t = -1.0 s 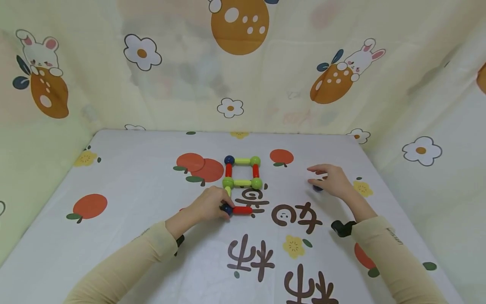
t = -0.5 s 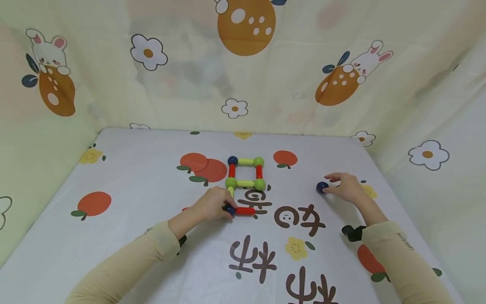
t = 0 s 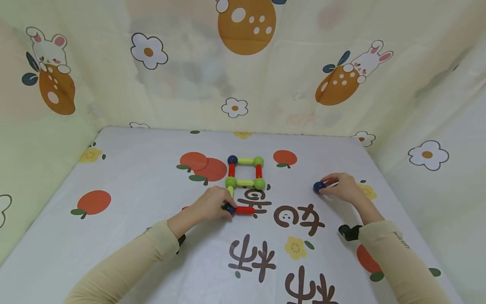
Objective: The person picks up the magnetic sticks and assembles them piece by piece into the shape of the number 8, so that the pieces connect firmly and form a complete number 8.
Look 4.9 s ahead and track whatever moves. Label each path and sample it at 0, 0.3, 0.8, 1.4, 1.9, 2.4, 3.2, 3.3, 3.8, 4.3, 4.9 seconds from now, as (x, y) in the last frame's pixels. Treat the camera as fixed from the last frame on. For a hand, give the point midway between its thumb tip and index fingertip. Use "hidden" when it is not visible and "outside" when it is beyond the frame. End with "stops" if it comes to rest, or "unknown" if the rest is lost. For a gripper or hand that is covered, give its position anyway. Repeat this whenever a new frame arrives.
dark blue magnetic ball: (319, 187) (308, 189) (290, 196) (272, 203) (263, 208) (261, 210) stops
red magnetic stick: (186, 209) (186, 209) (186, 209) (186, 209) (186, 209) (186, 209) (186, 209) (186, 209) (186, 209) (194, 208) (200, 205)
left hand: (243, 211) (243, 211) (243, 211) (244, 210) (243, 210) (243, 210) (242, 209) (241, 207) (217, 199) (205, 206) (210, 206)
right hand: (325, 185) (315, 187) (298, 193) (280, 201) (272, 206) stops

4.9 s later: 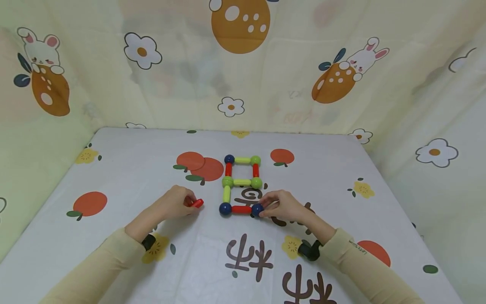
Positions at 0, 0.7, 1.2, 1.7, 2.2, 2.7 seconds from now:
red magnetic stick: (196, 205) (221, 194) (242, 192) (250, 196) (256, 197) (256, 197)
left hand: (206, 206) (231, 192) (251, 191) (258, 196) (263, 195) (263, 196)

